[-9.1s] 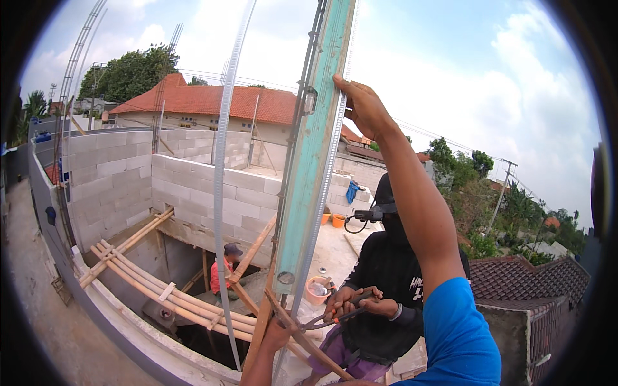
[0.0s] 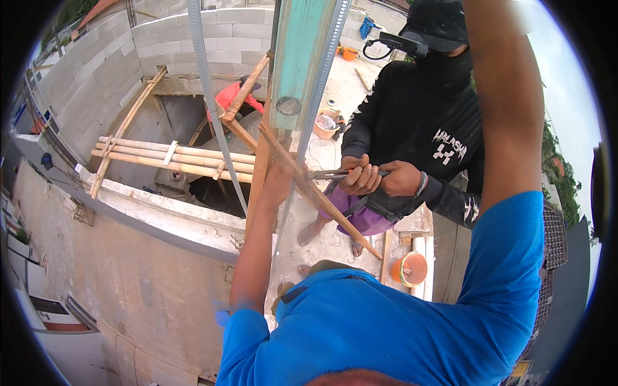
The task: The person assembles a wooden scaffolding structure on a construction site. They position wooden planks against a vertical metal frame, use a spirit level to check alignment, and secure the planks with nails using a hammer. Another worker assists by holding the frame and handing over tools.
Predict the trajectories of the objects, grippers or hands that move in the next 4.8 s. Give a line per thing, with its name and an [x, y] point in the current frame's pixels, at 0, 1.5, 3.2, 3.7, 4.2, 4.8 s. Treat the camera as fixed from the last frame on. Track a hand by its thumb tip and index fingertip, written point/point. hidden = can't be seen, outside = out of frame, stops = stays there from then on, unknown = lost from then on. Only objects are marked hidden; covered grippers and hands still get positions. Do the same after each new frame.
left hand: [289, 167]/[298, 158] [284, 162]/[293, 156] [296, 167]/[303, 158] [303, 172]/[299, 160] [288, 169]/[281, 157] [287, 171]/[277, 157]

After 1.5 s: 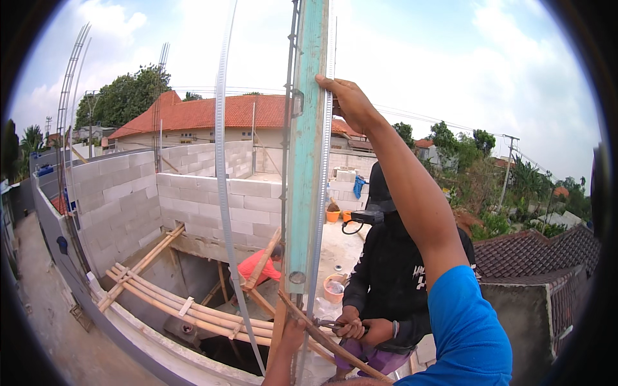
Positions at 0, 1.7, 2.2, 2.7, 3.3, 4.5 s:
left hand: [300, 317]/[307, 313] [310, 319]/[316, 313] [315, 322]/[313, 314] [303, 321]/[298, 313] [303, 323]/[294, 313] [314, 340]/[297, 332]
right hand: [319, 78]/[314, 91] [335, 86]/[331, 89] [375, 335]/[359, 316] [357, 381]/[353, 380] [329, 349]/[329, 343] [306, 357]/[293, 348]

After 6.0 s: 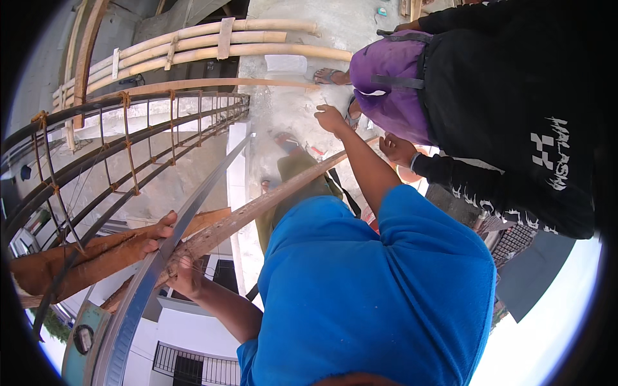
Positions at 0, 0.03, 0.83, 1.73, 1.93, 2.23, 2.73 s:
thin wooden brace stick: [253, 209] [255, 209] [242, 198] [219, 191] [216, 204] [216, 212] [226, 217]
left hand: [188, 258]/[151, 238] [188, 259]/[151, 238] [155, 230]/[134, 205] [152, 219]/[128, 191] [159, 229]/[135, 204] [165, 231]/[140, 209] [168, 224]/[149, 205]
right hand: [313, 112]/[315, 105] [319, 115]/[321, 108] [323, 250]/[324, 250] [331, 217]/[332, 212] [333, 219]/[335, 216] [353, 190]/[354, 184] [354, 189]/[354, 182]

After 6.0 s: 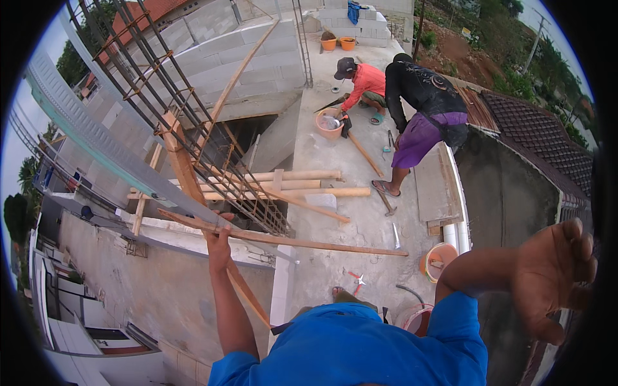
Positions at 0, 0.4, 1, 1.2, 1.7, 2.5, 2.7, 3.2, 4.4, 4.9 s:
thin wooden brace stick: [270, 238] [262, 238] [247, 232] [240, 232] [234, 225] [249, 229] [250, 228] [255, 229] [256, 229] [251, 229]
left hand: [228, 225]/[217, 211] [230, 226]/[216, 211] [234, 221]/[220, 209] [237, 223]/[223, 211] [237, 222]/[230, 209] [235, 224]/[225, 208] stops
right hand: [550, 305]/[578, 228] [327, 256]/[327, 243] [298, 242]/[294, 229] [275, 236]/[271, 222] [232, 232]/[221, 206] [263, 192]/[267, 177] [307, 158]/[311, 147] [349, 160]/[355, 151] unknown

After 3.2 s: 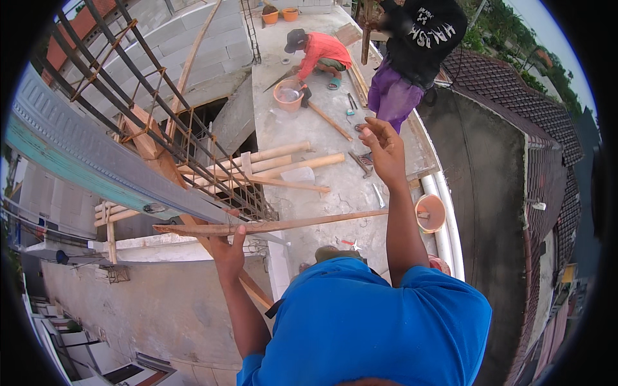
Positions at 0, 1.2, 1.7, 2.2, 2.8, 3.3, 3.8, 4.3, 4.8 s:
thick weathered wooden plank: [367, 29] hidden hidden [340, 75] [307, 62] [307, 58] hidden hidden hidden

